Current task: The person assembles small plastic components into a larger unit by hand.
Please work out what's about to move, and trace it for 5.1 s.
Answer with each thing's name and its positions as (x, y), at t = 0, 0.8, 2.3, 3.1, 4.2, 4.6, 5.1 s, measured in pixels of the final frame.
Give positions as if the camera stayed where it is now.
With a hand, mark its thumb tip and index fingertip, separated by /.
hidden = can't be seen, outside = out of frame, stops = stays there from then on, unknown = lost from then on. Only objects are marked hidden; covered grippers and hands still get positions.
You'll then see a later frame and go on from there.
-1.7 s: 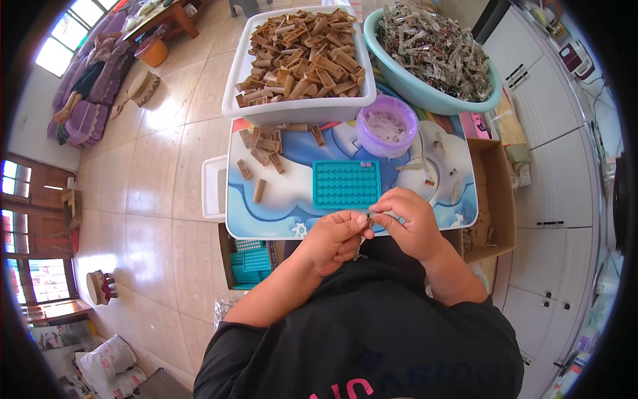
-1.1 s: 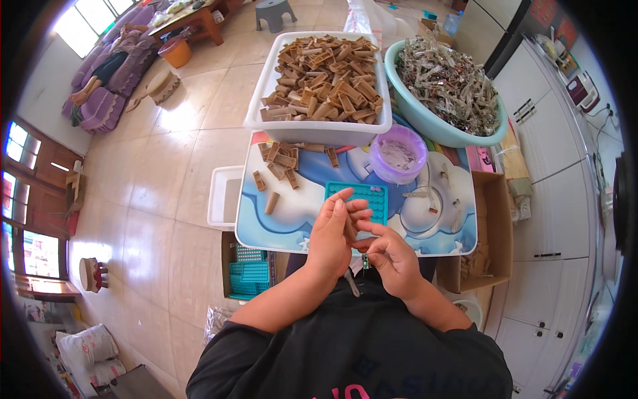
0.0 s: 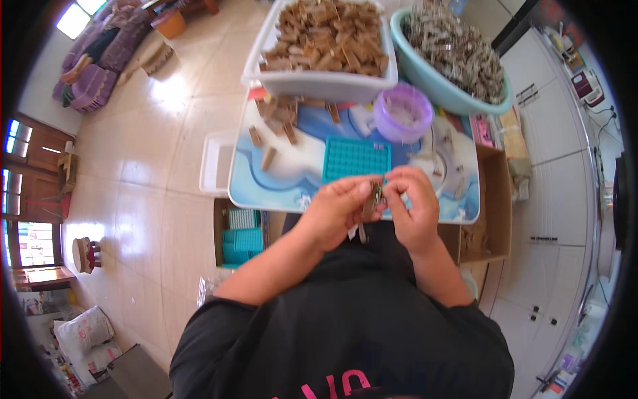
brown plastic casing half: (371, 199) (364, 204) (343, 191) (346, 194) (347, 190) (345, 191) (343, 195)
LED wire string with circuit board: (362, 229) (355, 241) (344, 217) (348, 226) (350, 221) (349, 222) (346, 228)
silver button battery: (380, 147) (380, 147) (380, 147) (380, 147) (358, 170) (349, 180) hidden
left hand: (365, 183)/(382, 178) (361, 190)/(371, 186) (334, 179)/(342, 176) (339, 181)/(348, 179) (341, 177)/(351, 175) (340, 178)/(350, 177) (338, 180)/(348, 180)
right hand: (388, 188)/(393, 187) (376, 192)/(381, 189) (352, 212)/(352, 202) (385, 151)/(387, 146) (380, 152)/(383, 148) (354, 183)/(357, 177) (358, 184)/(356, 177)

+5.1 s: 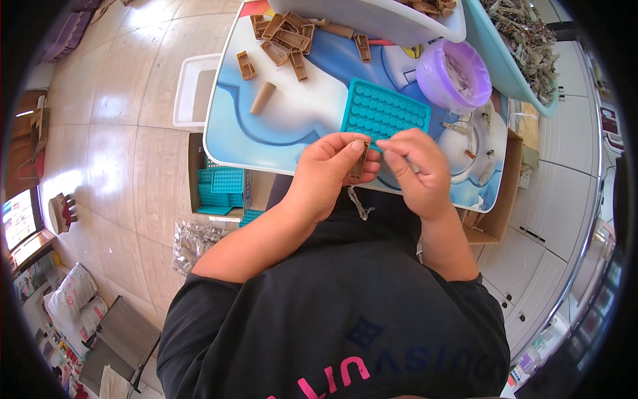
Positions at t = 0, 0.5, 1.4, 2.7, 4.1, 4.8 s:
brown plastic casing half: (360, 160) (353, 160) hidden (365, 165) (352, 170) (341, 158)
LED wire string with circuit board: (359, 203) (358, 205) (338, 240) (352, 206) (345, 207) (338, 206)
empty teal battery tray: (386, 114) (386, 114) (247, 161) (172, 225) stops
silver button battery: hidden hidden hidden (396, 154) (357, 154) hidden
left hand: (357, 139)/(369, 140) (349, 137)/(362, 138) (361, 182)/(367, 179) (363, 147)/(374, 142) (351, 149)/(362, 146) (338, 141)/(349, 136)
right hand: (387, 153)/(386, 144) (424, 136)/(432, 130) (277, 183)/(281, 176) (398, 156)/(406, 152) (367, 160)/(369, 157) (306, 42)/(301, 34)

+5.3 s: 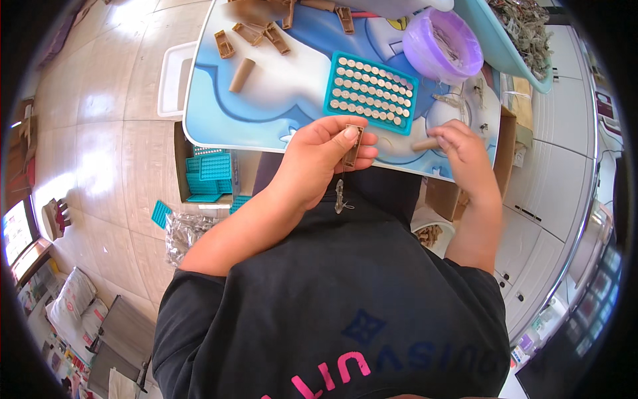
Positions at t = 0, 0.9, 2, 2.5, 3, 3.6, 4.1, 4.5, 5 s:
brown plastic casing half: (352, 146) (361, 143) (366, 143) (368, 154) (379, 152) (394, 152) (384, 145) (372, 153) (370, 149)
LED wire string with circuit board: (340, 197) (354, 191) (357, 184) (361, 193) hidden hidden (355, 195) (350, 187) (360, 188)
brown plastic casing cover: (426, 145) (389, 157) (375, 209) (379, 152) (385, 149) (396, 149) (389, 142) (375, 150) (372, 147)
left hand: (352, 126)/(365, 123) (351, 122)/(367, 118) (353, 119)/(369, 114) (370, 127)/(385, 126) (385, 159)/(389, 128) (387, 162)/(385, 148) (383, 143)/(393, 129) (372, 130)/(383, 128) (367, 126)/(380, 125)
right hand: (439, 139)/(433, 131) (378, 181)/(404, 132) (378, 232)/(378, 187) (374, 176)/(394, 130) (387, 172)/(400, 125) (408, 156)/(406, 135) (458, 47)/(457, 40) (440, 35)/(438, 29) (470, 44)/(464, 42)

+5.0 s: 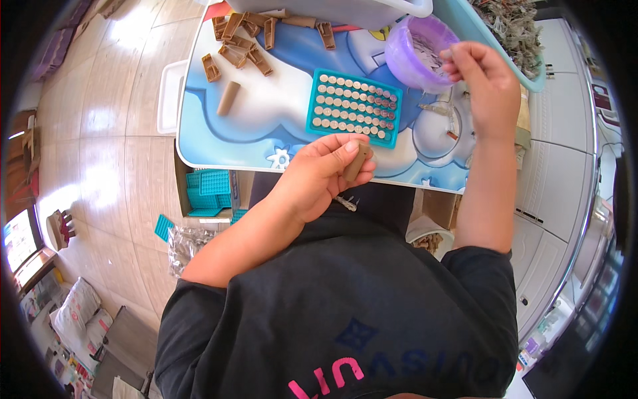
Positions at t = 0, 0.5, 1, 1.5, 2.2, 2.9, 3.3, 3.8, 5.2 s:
brown plastic casing half: (356, 164) (352, 159) (352, 158) (350, 158) (354, 161) (354, 161) (369, 165) (528, 182) hidden
LED wire string with circuit board: (347, 202) (350, 199) (348, 200) (346, 200) (348, 199) (347, 200) (339, 207) (507, 149) hidden
brown plastic casing cover: (358, 162) (354, 158) (354, 157) (352, 157) (356, 160) (356, 160) (369, 162) (528, 182) hidden
LED wire string with circuit board: (472, 155) (472, 155) (472, 155) (472, 155) (472, 155) (472, 155) (472, 155) (472, 155) (417, 153)
LED wire string with circuit board: hidden (453, 121) (453, 121) (453, 121) (453, 121) (453, 121) (453, 121) (453, 121) (416, 190)
small clear plastic pull tab: (445, 55) (380, 152) (372, 153) (369, 152) (368, 154) hidden hidden hidden hidden
left hand: (351, 141)/(365, 139) (344, 137)/(361, 135) (351, 135)/(365, 140) (349, 135)/(363, 139) (354, 137)/(366, 140) (351, 138)/(364, 141) (364, 171)/(363, 164) (274, 51)/(254, 46) (393, 151)/(397, 148)
right hand: (453, 50)/(447, 48) (389, 145)/(387, 130) (382, 151)/(389, 126) (377, 155)/(385, 132) (374, 160)/(381, 151) (369, 159)/(377, 151) (389, 161)/(384, 151) (535, 196)/(529, 190) (413, 174)/(421, 166)

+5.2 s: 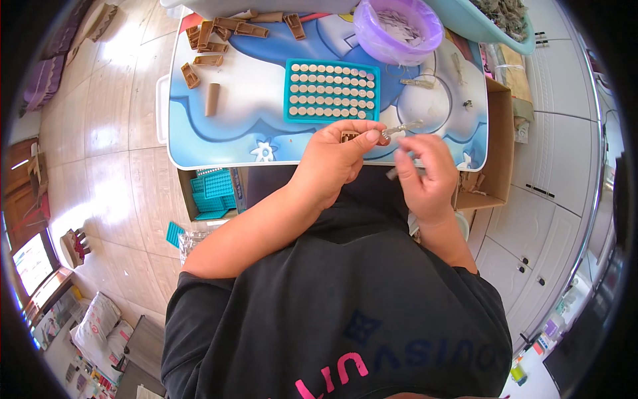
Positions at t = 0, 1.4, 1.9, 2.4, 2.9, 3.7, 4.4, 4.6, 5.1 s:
brown plastic casing half: (350, 138) (352, 146) (334, 147) (329, 158) (332, 149) (333, 155) (323, 134) stops
LED wire string with circuit board: (399, 130) (370, 189) (331, 196) (339, 196) (325, 195) (317, 198) (320, 171) (326, 176) (324, 176)
LED wire string with circuit board: (401, 168) (437, 113) (438, 89) stops
left hand: (374, 131)/(380, 128) (380, 141)/(381, 143) (363, 142)/(363, 146) (324, 129)/(344, 133) (320, 130)/(345, 119) (325, 130)/(346, 124) (311, 120)/(326, 110) (307, 117)/(322, 107) (310, 125)/(325, 113)
right hand: (398, 152)/(405, 143) (441, 122)/(448, 117) (378, 144)/(386, 140) (370, 139)/(378, 138) (350, 139)/(358, 136) (344, 144)/(351, 136) (331, 164)/(347, 143) (337, 162)/(346, 146) (331, 167)/(329, 154)

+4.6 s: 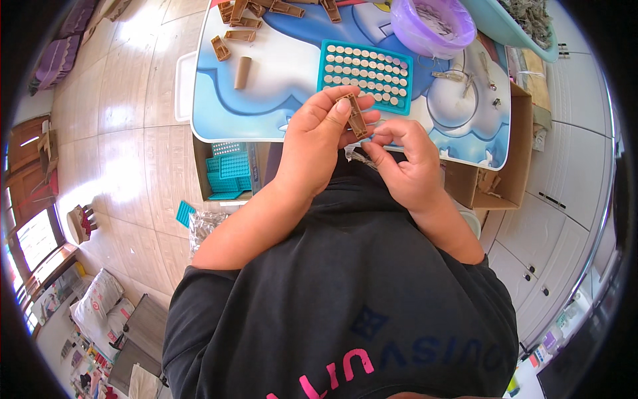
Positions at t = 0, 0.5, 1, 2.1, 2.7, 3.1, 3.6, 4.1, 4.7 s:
brown plastic casing half: (355, 116) (353, 117) (350, 126) (352, 125) (352, 125) (353, 125) (354, 125) (353, 132) (320, 124)
LED wire string with circuit board: (359, 156) (356, 157) (343, 169) (349, 165) (349, 164) (350, 166) (350, 165) (350, 165) (328, 162)
left hand: (342, 97)/(356, 89) (343, 106)/(358, 96) (340, 106)/(355, 102) (345, 107)/(358, 101) (345, 108)/(358, 104) (346, 108)/(359, 105) (346, 107)/(359, 105) (346, 109)/(361, 104) (314, 104)/(326, 102)
right hand: (367, 145)/(380, 129) (361, 149)/(361, 136) (402, 105)/(404, 96) (397, 99)/(399, 89) (368, 115)/(374, 111) (380, 107)/(382, 97) (378, 108)/(386, 104) (360, 115)/(363, 109) (228, 46)/(224, 26)

